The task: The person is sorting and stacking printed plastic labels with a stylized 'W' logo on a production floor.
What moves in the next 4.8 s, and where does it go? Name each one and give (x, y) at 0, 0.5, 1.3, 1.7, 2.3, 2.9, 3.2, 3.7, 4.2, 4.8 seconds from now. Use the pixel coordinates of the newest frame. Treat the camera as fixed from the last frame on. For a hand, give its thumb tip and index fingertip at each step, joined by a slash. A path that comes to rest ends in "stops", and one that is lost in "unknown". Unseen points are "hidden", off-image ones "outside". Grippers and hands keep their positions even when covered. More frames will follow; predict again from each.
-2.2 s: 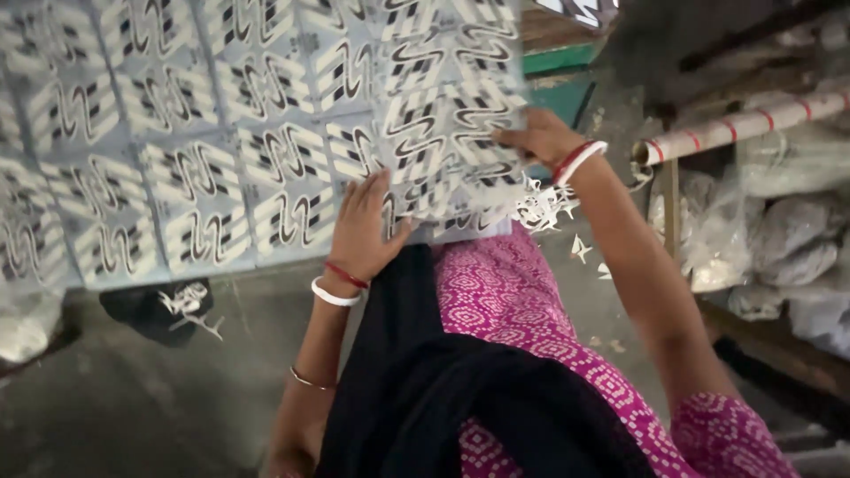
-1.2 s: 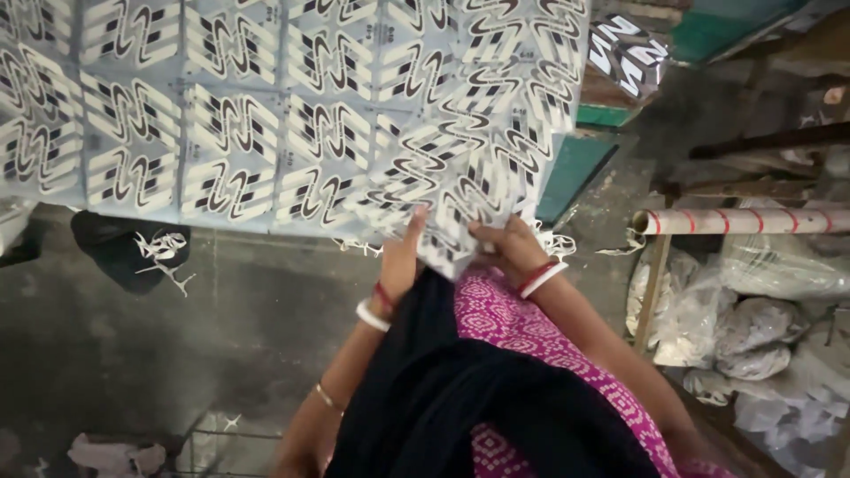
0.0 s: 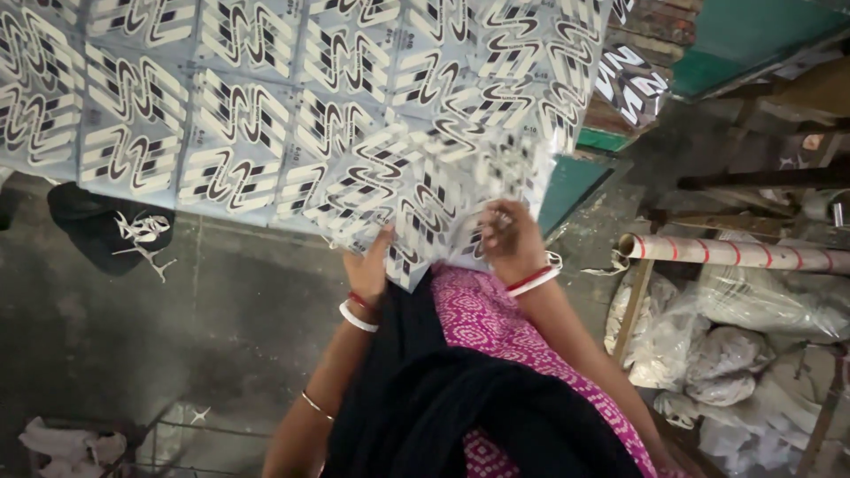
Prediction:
stack of printed plastic labels: (385, 206) (378, 204) (437, 258) (453, 247) (473, 171) (408, 160) (420, 160) (428, 169) (420, 178) (462, 214)
printed plastic label sheet: hidden hidden hidden hidden hidden hidden (545, 91) (547, 92) (527, 83) (521, 23)
left hand: (389, 230)/(371, 212) (381, 226)/(366, 211) (443, 246)/(432, 222) (460, 255)/(459, 221) (480, 228)/(478, 190) (409, 168)/(407, 155) (420, 174)/(416, 160) (426, 187)/(425, 176) (420, 193)/(418, 179) (460, 226)/(458, 210)
right hand: (508, 201)/(495, 209) (427, 268)/(430, 289) (471, 218)/(484, 175) unknown

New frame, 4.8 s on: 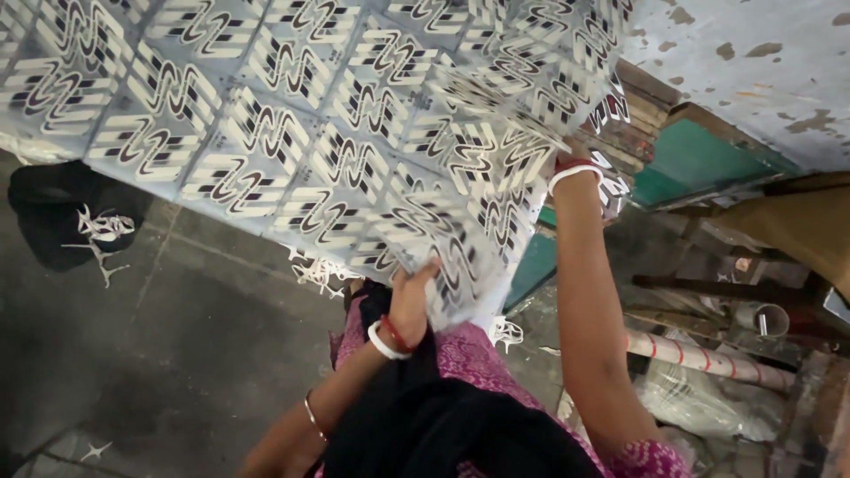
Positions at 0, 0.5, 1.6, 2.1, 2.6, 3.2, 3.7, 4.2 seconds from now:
stack of printed plastic labels: (438, 252) (500, 240) (473, 192) (463, 255) (464, 238) (414, 282) (419, 280) (439, 285)
printed plastic label sheet: (511, 106) (547, 141) (556, 144) hidden hidden hidden hidden hidden
left hand: (434, 263)/(435, 249) (497, 253)/(500, 242) (455, 213)/(454, 201) (433, 256)/(420, 241) (438, 243)/(412, 243) (382, 285)/(385, 271) (410, 296)/(409, 285) (407, 292)/(418, 272)
right hand: (559, 128)/(542, 123) (573, 176)/(569, 168) (541, 214)/(551, 195) (518, 253)/(515, 248) (509, 189)/(508, 186) (541, 215)/(543, 208) (505, 294)/(514, 287) (472, 277)/(485, 233)

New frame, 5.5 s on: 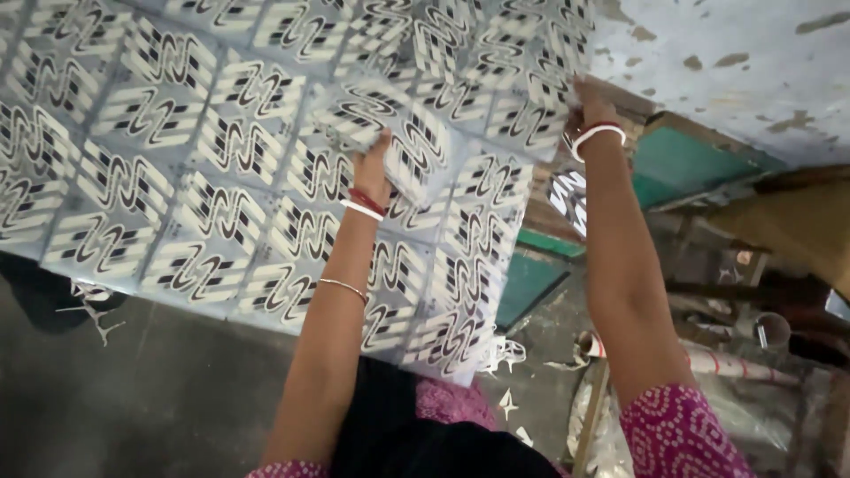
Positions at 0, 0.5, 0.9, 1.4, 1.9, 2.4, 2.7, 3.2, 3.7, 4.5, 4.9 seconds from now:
stack of printed plastic labels: (388, 133) (393, 134) (394, 136) (395, 149) (400, 146) (385, 138) (384, 159) (391, 168) (388, 161) (387, 172) (388, 168)
printed plastic label sheet: (531, 80) (529, 56) (525, 58) (524, 63) (459, 74) (439, 84) (466, 76) hidden hidden hidden hidden
printed plastic label sheet: hidden hidden hidden hidden hidden hidden hidden hidden (537, 49) (537, 49) (551, 38)
left hand: (386, 133)/(377, 124) (391, 134)/(384, 130) (390, 137)/(385, 132) (392, 150)/(389, 144) (377, 132)/(378, 129) (371, 139)/(370, 133) (358, 137)/(377, 141) (378, 160)/(385, 155) (379, 162)/(380, 152) (380, 172)/(385, 166) (380, 172)/(383, 167)
right hand: (581, 77)/(580, 92) (573, 75)/(589, 74) (581, 41)/(571, 48) (577, 44)/(570, 48) (484, 116)/(490, 121) (474, 101)/(471, 102) (484, 84)/(490, 93) (446, 187)/(449, 189) (518, 121)/(550, 91) (581, 94)/(581, 87) (585, 79)/(591, 64)

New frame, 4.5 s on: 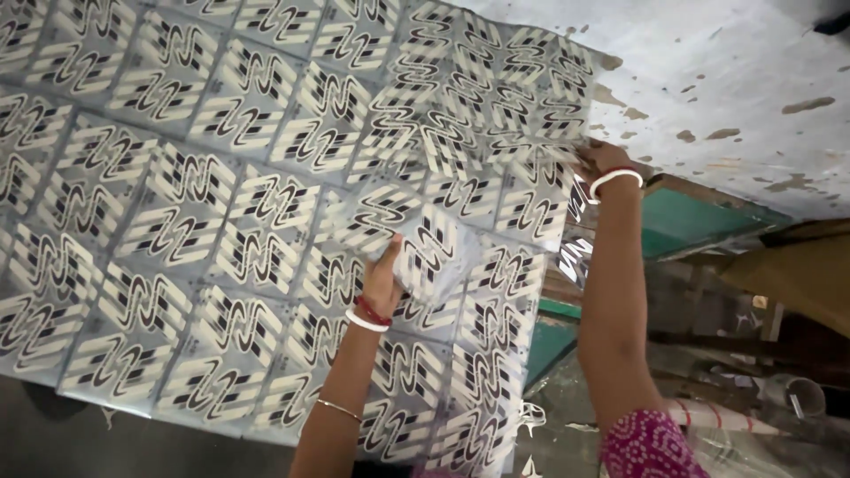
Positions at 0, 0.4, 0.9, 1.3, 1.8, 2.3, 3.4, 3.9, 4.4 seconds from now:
stack of printed plastic labels: (402, 239) (403, 235) (400, 236) (404, 247) (400, 245) (407, 262) (412, 274) (412, 317) (400, 308)
printed plastic label sheet: (542, 117) (549, 103) (546, 99) (563, 89) (665, 143) (551, 210) (443, 262) (419, 346) (386, 431)
left hand: (396, 240)/(400, 232) (395, 240)/(399, 235) (393, 246)/(398, 243) (395, 253)/(402, 247) (399, 258)/(403, 251) (391, 266)/(401, 252) (400, 297)/(405, 277) (382, 316)/(394, 298) (353, 315)/(384, 295)
right hand: (584, 146)/(583, 140) (586, 132)/(591, 118) (597, 103)/(589, 95) (605, 104)/(605, 98) (661, 200)/(699, 195) (567, 216)/(569, 207) (455, 231)/(483, 203) (449, 290)/(472, 280) (483, 290)/(484, 278)

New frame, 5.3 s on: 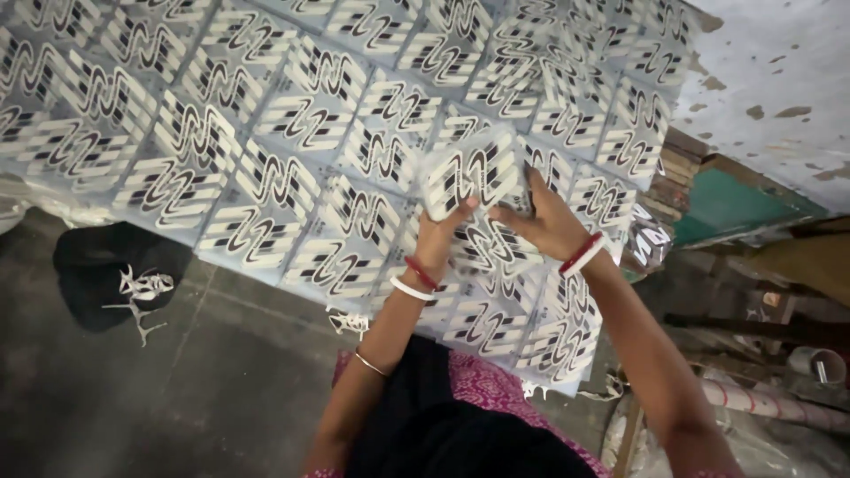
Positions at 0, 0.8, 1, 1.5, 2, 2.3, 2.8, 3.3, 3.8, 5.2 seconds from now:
stack of printed plastic labels: (478, 199) (483, 187) (487, 175) (483, 179) (483, 178) (482, 174) (484, 174) (484, 174) (482, 172) (491, 188)
printed plastic label sheet: hidden hidden hidden (560, 59) (557, 57) (560, 49) (567, 46) (571, 58) (562, 50) (472, 134)
left hand: (475, 204)/(469, 183) (472, 199)/(465, 190) (479, 181)/(476, 170) (474, 175)/(464, 169) (474, 172)/(468, 167) (475, 169)/(467, 167) (477, 169)/(471, 168) (478, 169)/(469, 166) (476, 167)/(470, 165) (435, 166)/(442, 176)
right hand: (493, 214)/(516, 165) (515, 191)/(523, 167) (520, 159)/(526, 156) (540, 107)/(570, 63) (557, 76)/(566, 55) (586, 67)/(577, 53) (593, 62)/(582, 40) (579, 103)/(587, 47) (571, 68)/(571, 26) (507, 132)/(515, 130)

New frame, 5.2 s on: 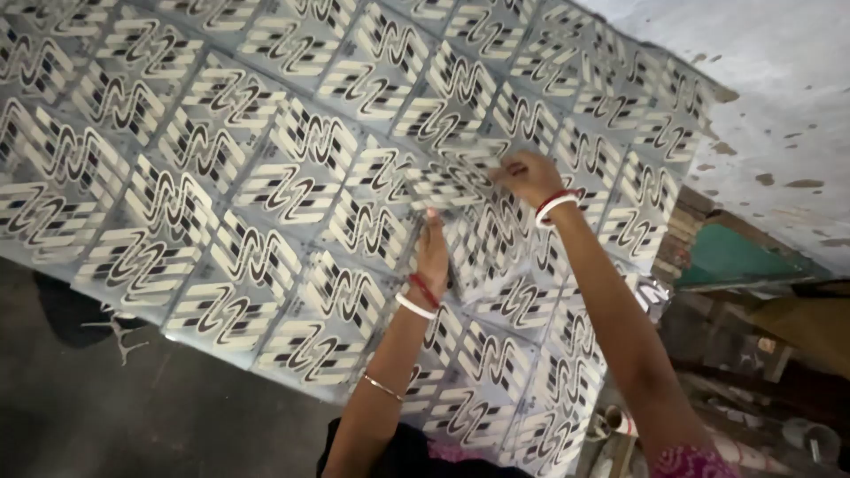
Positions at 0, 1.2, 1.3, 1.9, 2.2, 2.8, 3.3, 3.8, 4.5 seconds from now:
stack of printed plastic labels: (478, 232) (459, 209) (459, 202) (446, 212) (443, 201) (450, 208) (464, 287) (496, 289) (325, 459)
left hand: (417, 212)/(426, 214) (455, 208)/(454, 209) (454, 207)/(453, 208) (422, 205)/(428, 207) (419, 203)/(433, 201) (447, 223)/(451, 208) (452, 289)/(447, 275) (457, 401)/(454, 385) outside/(276, 469)
right hand: (495, 172)/(504, 168) (592, 60)/(616, 51) (596, 56)/(613, 51) (614, 35)/(612, 29) (464, 259)/(457, 240) (495, 237)/(499, 197) (492, 286)/(495, 241) (507, 282)/(498, 242) (340, 446)/(338, 402)

